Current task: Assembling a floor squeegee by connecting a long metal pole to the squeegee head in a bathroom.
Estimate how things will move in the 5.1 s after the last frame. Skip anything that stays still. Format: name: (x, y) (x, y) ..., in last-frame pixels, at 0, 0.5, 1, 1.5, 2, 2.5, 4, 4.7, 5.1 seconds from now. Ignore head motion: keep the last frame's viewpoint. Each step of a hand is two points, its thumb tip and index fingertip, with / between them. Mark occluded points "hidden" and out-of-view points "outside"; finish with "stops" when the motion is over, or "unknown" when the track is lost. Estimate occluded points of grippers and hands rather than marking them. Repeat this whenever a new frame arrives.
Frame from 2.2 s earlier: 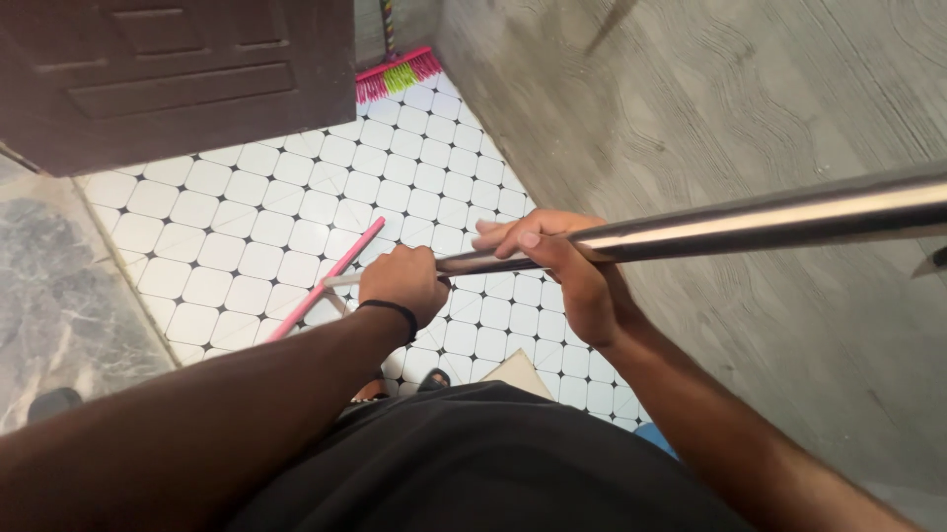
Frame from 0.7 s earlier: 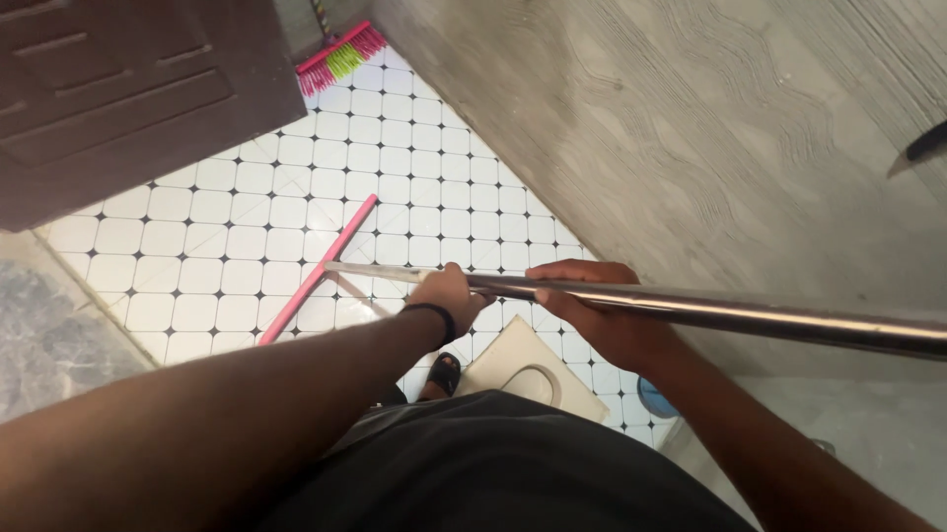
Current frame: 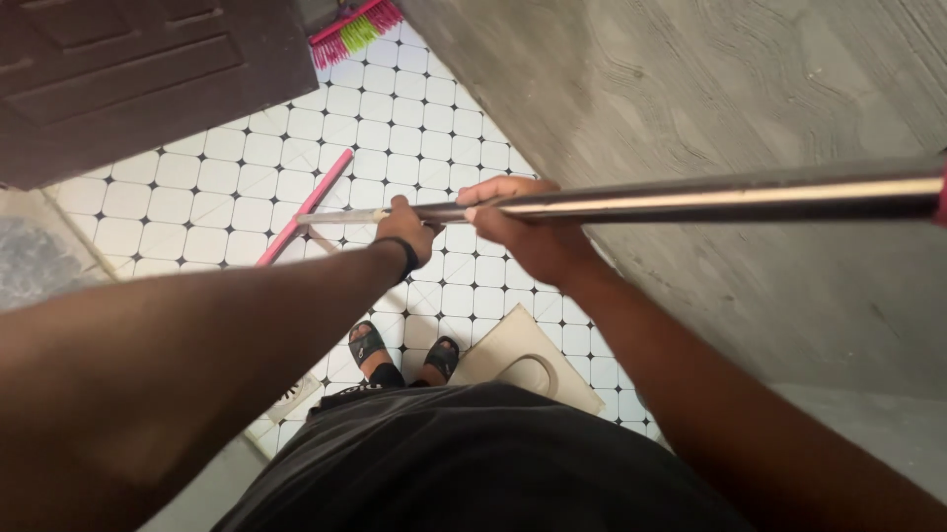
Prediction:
floor squeegee with metal pole and pink blade: (547, 207) (632, 195) (603, 215) (633, 228) (692, 221) (597, 250) (672, 253) (774, 296) (761, 281)
left hand: (435, 223)/(405, 202) (528, 232)/(489, 221) (492, 224)/(460, 199) (511, 245)/(481, 232) (560, 245)/(539, 238) (479, 234)/(459, 212) (545, 241)/(521, 218) (641, 285)/(605, 264) (630, 253)/(604, 235)
right hand: (473, 214)/(462, 205) (586, 200)/(572, 200) (557, 211)/(545, 210) (583, 217)/(576, 221) (654, 209)/(644, 214) (546, 242)/(541, 231) (643, 238)/(629, 229) (764, 280)/(743, 270) (761, 268)/(750, 268)

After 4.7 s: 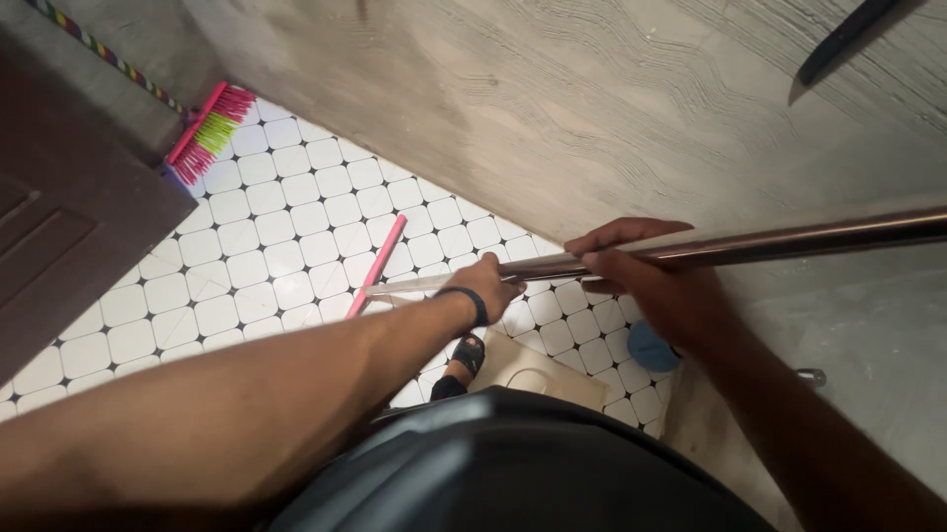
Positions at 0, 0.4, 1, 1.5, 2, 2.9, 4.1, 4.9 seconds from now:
floor squeegee with metal pole and pink blade: (629, 259) (608, 251) (578, 276) (630, 290) (622, 279) (588, 216) (556, 229) (636, 243)
left hand: (529, 287)/(497, 278) (506, 263)/(482, 254) (478, 273)/(457, 253) (524, 300)/(500, 283) (520, 287)/(500, 264) (477, 245)/(460, 226) (443, 255)/(429, 240) (518, 283)/(491, 264)
right hand: (590, 257)/(575, 253) (578, 250)/(570, 252) (536, 273)/(530, 268) (591, 282)/(586, 282) (600, 275)/(591, 278) (540, 221)/(533, 214) (495, 243)/(499, 239) (589, 257)/(584, 252)

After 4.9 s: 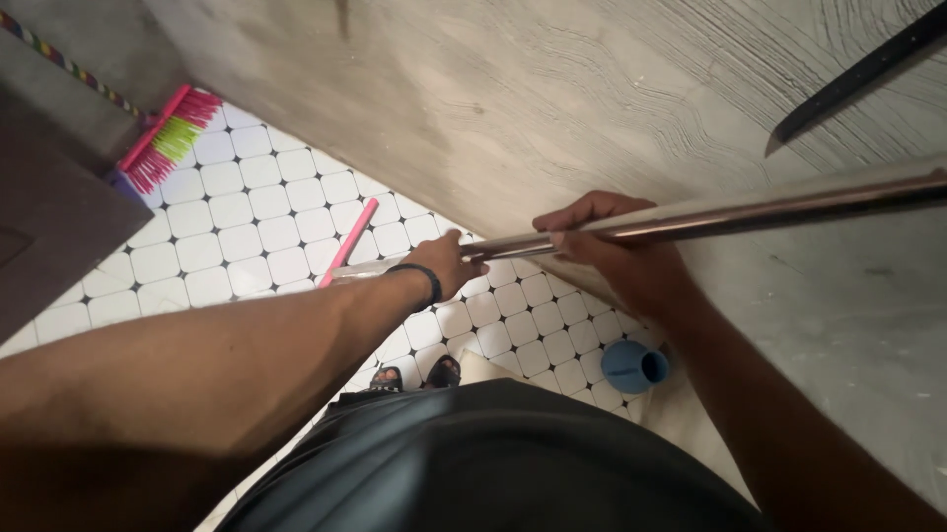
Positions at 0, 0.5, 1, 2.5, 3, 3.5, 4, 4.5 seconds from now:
floor squeegee with metal pole and pink blade: (599, 233) (560, 220) (532, 217) (579, 251) (588, 267) (531, 226) (558, 225) (580, 215)
left hand: (490, 271)/(464, 255) (486, 255)/(465, 242) (446, 259)/(447, 229) (489, 274)/(473, 258) (527, 295)/(489, 281) (474, 250)/(444, 255) (502, 255)/(465, 255) (523, 247)/(483, 252)
right hand: (558, 238)/(554, 234) (505, 231)/(513, 195) (482, 233)/(480, 217) (543, 258)/(532, 243) (548, 274)/(538, 265) (482, 238)/(478, 229) (514, 233)/(510, 231) (533, 232)/(532, 227)

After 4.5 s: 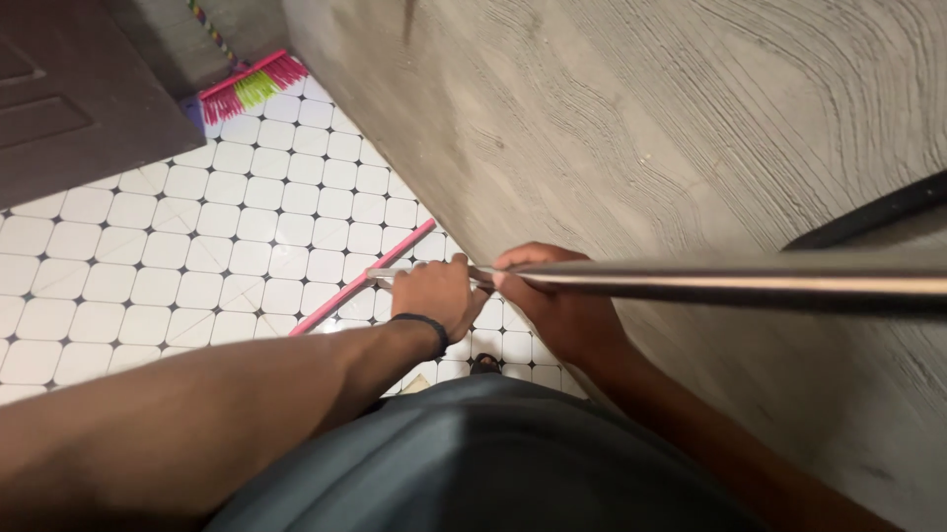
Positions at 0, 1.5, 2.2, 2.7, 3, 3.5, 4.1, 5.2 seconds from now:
floor squeegee with metal pole and pink blade: (555, 276) (568, 288) (511, 250) (533, 278) (548, 263) (545, 247) (543, 234) (576, 296)
left hand: (495, 290)/(458, 282) (512, 300)/(472, 287) (451, 262)/(423, 245) (473, 285)/(446, 260) (487, 286)/(460, 257) (460, 273)/(449, 247) (461, 261)/(441, 236) (498, 301)/(482, 285)
right hand: (498, 280)/(500, 274) (512, 288)/(512, 282) (449, 255)/(449, 243) (481, 274)/(482, 268) (500, 264)/(498, 263) (485, 259)/(486, 256) (488, 243)/(487, 237) (523, 290)/(522, 283)

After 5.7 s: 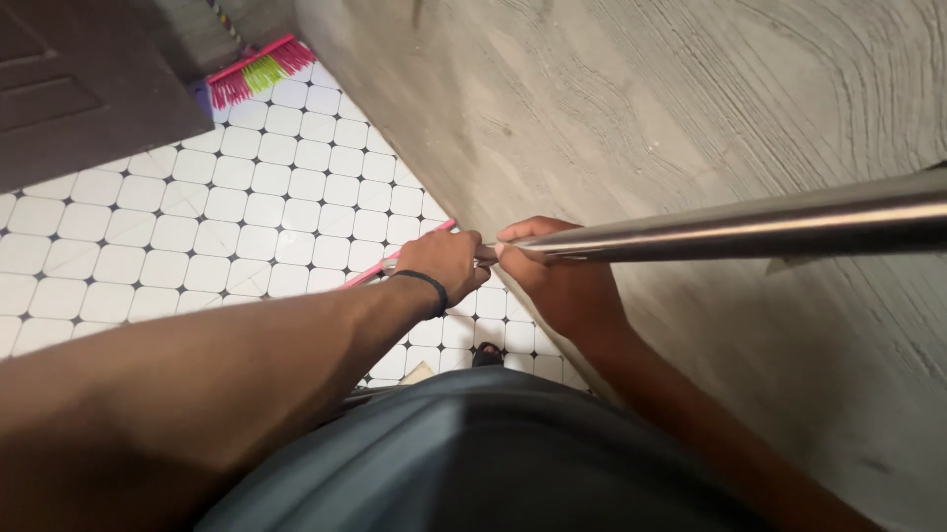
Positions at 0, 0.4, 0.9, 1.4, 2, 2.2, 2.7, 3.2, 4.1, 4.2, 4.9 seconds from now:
floor squeegee with metal pole and pink blade: (559, 245) (532, 206) (531, 208) (551, 233) (498, 103) (479, 67) (481, 52) (509, 57) (513, 74) (517, 79) (496, 77)
left hand: (483, 271)/(473, 256) (462, 245)/(451, 233) (469, 241)/(447, 223) (492, 263)/(468, 248) (464, 198)/(446, 188) (458, 185)/(440, 176) (457, 178)/(436, 174) (449, 147)/(444, 145) (465, 177)/(472, 146) (471, 190)/(479, 158) (435, 157)/(443, 138)
right hand: (505, 252)/(507, 242) (478, 220)/(477, 212) (471, 215)/(472, 207) (498, 232)/(497, 226) (397, 159)/(450, 113) (395, 155)/(429, 100) (411, 136)/(431, 78) (442, 75)/(443, 83) (456, 102)/(466, 120) (462, 110)/(472, 124) (431, 104)/(432, 108)

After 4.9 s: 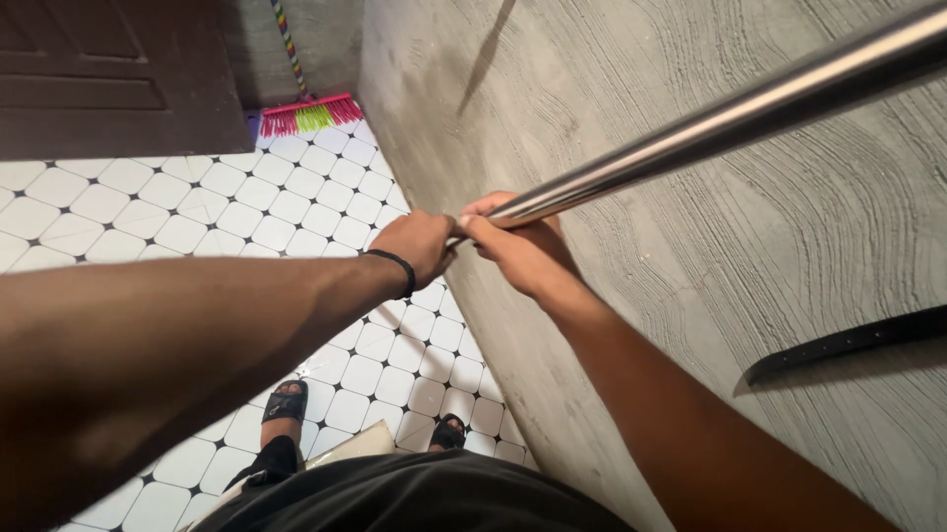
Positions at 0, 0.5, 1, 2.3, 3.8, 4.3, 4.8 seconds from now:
floor squeegee with metal pole and pink blade: (525, 208) (518, 217) (519, 200) (523, 225) (524, 193) (475, 194) (501, 237)
left hand: (453, 259)/(465, 242) (449, 255)/(438, 249) (458, 267)/(449, 254) (458, 263)/(448, 251) (455, 251)/(448, 235) (409, 225)/(409, 216) (430, 259)/(427, 252)
right hand: (463, 220)/(463, 222) (456, 230)/(459, 231) (461, 222)/(470, 230) (466, 242)/(467, 235) (463, 213)/(463, 208) (414, 214)/(419, 201) (438, 249)/(435, 242)

